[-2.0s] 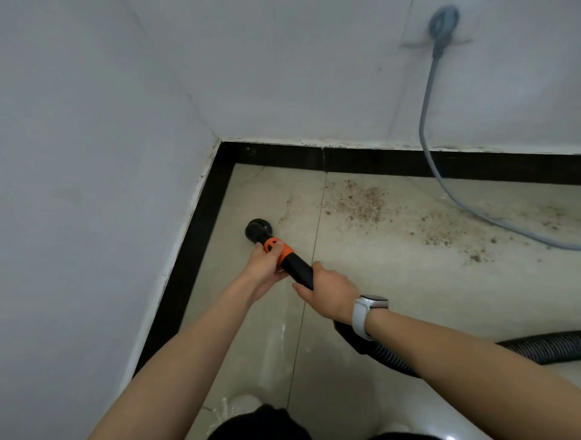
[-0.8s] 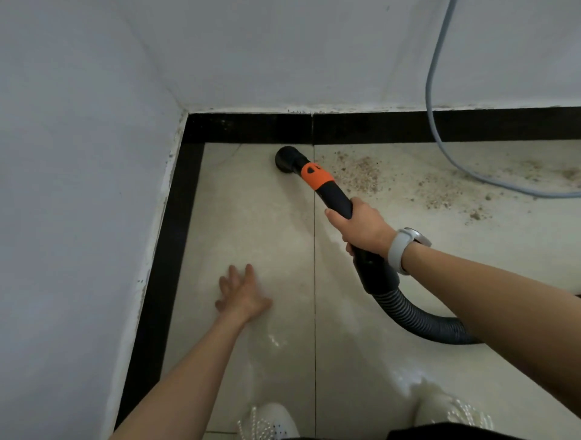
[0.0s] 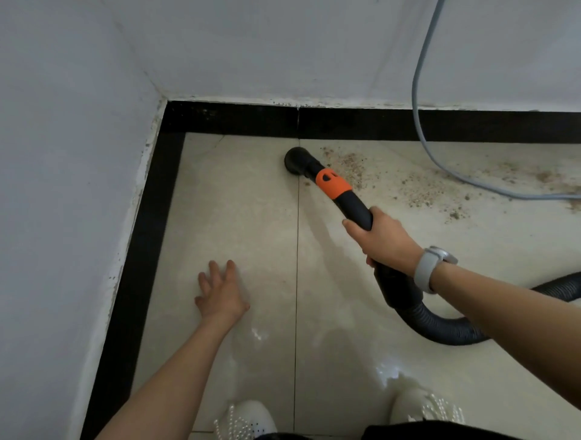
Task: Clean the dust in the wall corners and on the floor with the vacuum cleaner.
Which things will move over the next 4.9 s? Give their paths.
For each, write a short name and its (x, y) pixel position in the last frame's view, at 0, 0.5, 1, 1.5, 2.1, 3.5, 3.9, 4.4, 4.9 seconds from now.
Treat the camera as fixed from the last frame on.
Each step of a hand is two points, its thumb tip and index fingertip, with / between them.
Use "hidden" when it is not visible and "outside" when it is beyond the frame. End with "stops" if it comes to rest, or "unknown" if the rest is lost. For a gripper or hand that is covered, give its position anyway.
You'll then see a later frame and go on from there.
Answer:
black and orange vacuum wand with brush and hose: (345, 198) (346, 224) (371, 269) (353, 256) (401, 314) (387, 240) (345, 239) (357, 186) (367, 192)
left hand: (246, 299)/(227, 258) (247, 299)/(228, 260) (254, 293)/(234, 264) (247, 306)/(227, 273) (248, 300)/(230, 270) (308, 236)/(298, 232) (338, 207)/(313, 195) (341, 193)/(319, 178) (359, 167)/(338, 172)
right hand: (342, 221)/(355, 224) (349, 249)/(366, 251) (382, 292)/(389, 279) (353, 267)/(350, 231) (402, 316)/(400, 298) (382, 247)/(400, 245) (354, 273)/(364, 265) (360, 216)/(377, 213) (373, 221)/(388, 220)

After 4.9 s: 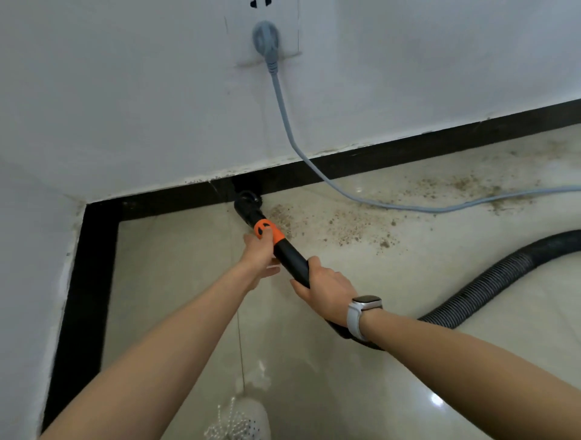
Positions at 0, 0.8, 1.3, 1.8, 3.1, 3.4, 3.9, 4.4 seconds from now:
black and orange vacuum wand with brush and hose: (283, 249) (273, 263) (243, 282) (206, 267) (282, 281) (288, 291) (303, 283) (309, 290)
left hand: (269, 228)/(258, 233) (255, 231)/(236, 235) (232, 252)/(217, 254) (197, 240)/(193, 245) (274, 249)/(257, 244) (279, 257)/(263, 252) (296, 249)/(273, 239) (304, 258)/(282, 243)
right hand: (292, 279)/(308, 274) (271, 285)/(288, 277) (241, 312)/(258, 302) (210, 293)/(224, 284) (280, 312)/(297, 306) (287, 322)/(303, 316) (296, 311)/(314, 309) (302, 319)/(323, 320)

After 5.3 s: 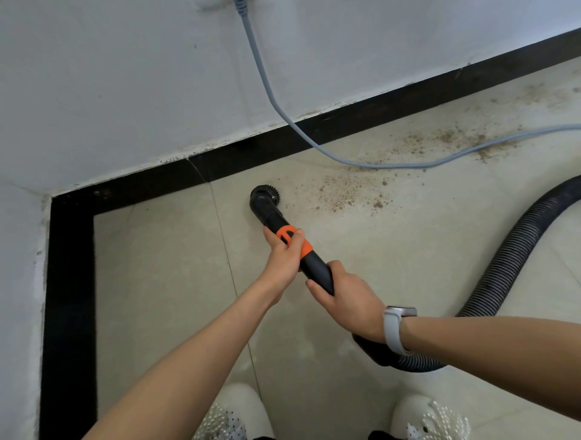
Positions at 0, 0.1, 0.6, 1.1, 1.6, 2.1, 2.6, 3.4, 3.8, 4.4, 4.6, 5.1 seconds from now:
black and orange vacuum wand with brush and hose: (310, 262) (312, 269) (288, 286) (312, 290) (317, 327) (354, 310) (394, 340) (473, 349) (437, 314) (335, 282) (390, 283) (413, 272)
left hand: (299, 229)/(272, 220) (301, 236)/(275, 226) (265, 259)/(258, 261) (289, 259)/(286, 266) (289, 296)/(284, 298) (323, 279)/(315, 287) (359, 310)/(348, 321) (441, 308)/(414, 315) (424, 276)/(402, 280) (325, 249)/(314, 256) (379, 248)/(362, 253) (413, 234)/(389, 240)
right hand: (307, 280)/(324, 277) (309, 287)/(326, 285) (287, 307)/(305, 300) (313, 309)/(327, 300) (313, 347)/(328, 334) (352, 325)/(357, 310) (393, 350)/(396, 336) (467, 363)/(476, 351) (430, 331)/(442, 327) (331, 298)/(340, 289) (382, 298)/(392, 294) (403, 284)/(411, 281)

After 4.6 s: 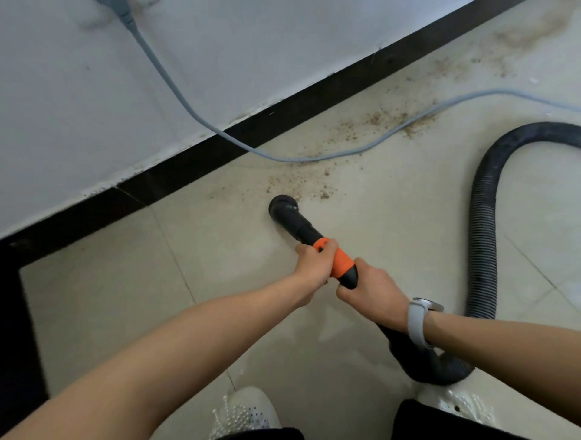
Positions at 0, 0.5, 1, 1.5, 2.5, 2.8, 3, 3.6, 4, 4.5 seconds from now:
black and orange vacuum wand with brush and hose: (346, 270) (364, 254) (376, 249) (405, 251) (357, 222) (319, 231) (325, 214) (321, 261) (295, 253) (277, 235)
left hand: (330, 239)/(316, 247) (358, 219)/(339, 228) (366, 215)/(353, 225) (397, 215)/(378, 226) (253, 279)/(223, 243) (249, 286)/(213, 245) (249, 286)/(215, 245) (249, 286)/(214, 244) (247, 286)/(196, 253) (235, 291)/(187, 257)
right hand: (341, 286)/(349, 280) (357, 269)/(364, 264) (371, 264)/(377, 260) (398, 263)/(404, 260) (351, 238)/(357, 234) (314, 245)/(322, 240) (318, 229)/(325, 225) (315, 277)/(322, 272) (288, 268)/(296, 260) (271, 247)/(280, 241)

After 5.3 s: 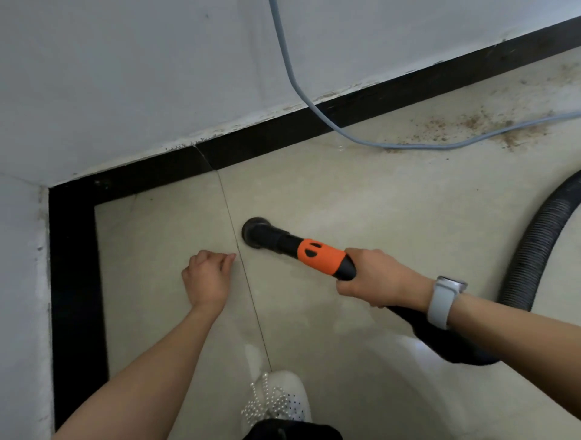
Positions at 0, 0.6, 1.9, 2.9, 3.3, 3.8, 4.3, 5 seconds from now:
black and orange vacuum wand with brush and hose: (340, 265) (311, 257) (247, 223) (368, 212) (552, 157) outside (545, 114) (486, 185)
gray power cord: (381, 145) (381, 145) (381, 145) (381, 145) (381, 145) (381, 145) (403, 178) (356, 264)
left hand: (228, 252)/(222, 257) (232, 300)/(200, 258) (204, 282)/(191, 263) (241, 221)/(231, 207) (367, 150)/(356, 138) (418, 124)/(407, 110) (390, 172)/(386, 173) (343, 252)/(339, 247)
right hand: (336, 283)/(342, 274) (308, 275)/(315, 265) (248, 239)/(253, 234) (365, 228)/(370, 217) (547, 172)/(565, 158) (578, 123)/outside (540, 128)/(547, 115) (486, 196)/(491, 184)

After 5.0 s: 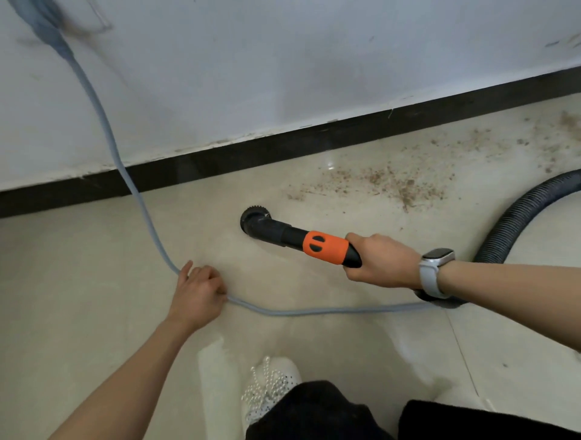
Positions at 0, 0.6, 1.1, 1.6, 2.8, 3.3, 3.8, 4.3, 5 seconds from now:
black and orange vacuum wand with brush and hose: (346, 253) (381, 231) (388, 241) (310, 215) (417, 198) (450, 216) (427, 228) (389, 255) (447, 265)
gray power cord: (245, 305) (276, 318) stops
left hand: (223, 296)/(222, 289) (257, 278)/(225, 244) (259, 278)/(225, 245) (259, 278)/(225, 245) (309, 267)/(283, 227) (307, 268)/(282, 227) (303, 269)/(275, 229) (301, 270)/(272, 229) (301, 269)/(276, 232)
right hand: (345, 264)/(349, 254) (372, 244)/(381, 237) (379, 257)/(386, 251) (308, 229)/(316, 219) (405, 214)/(411, 214) (437, 230)/(445, 227) (416, 243)/(424, 242) (384, 271)/(390, 264) (438, 281)/(445, 277)

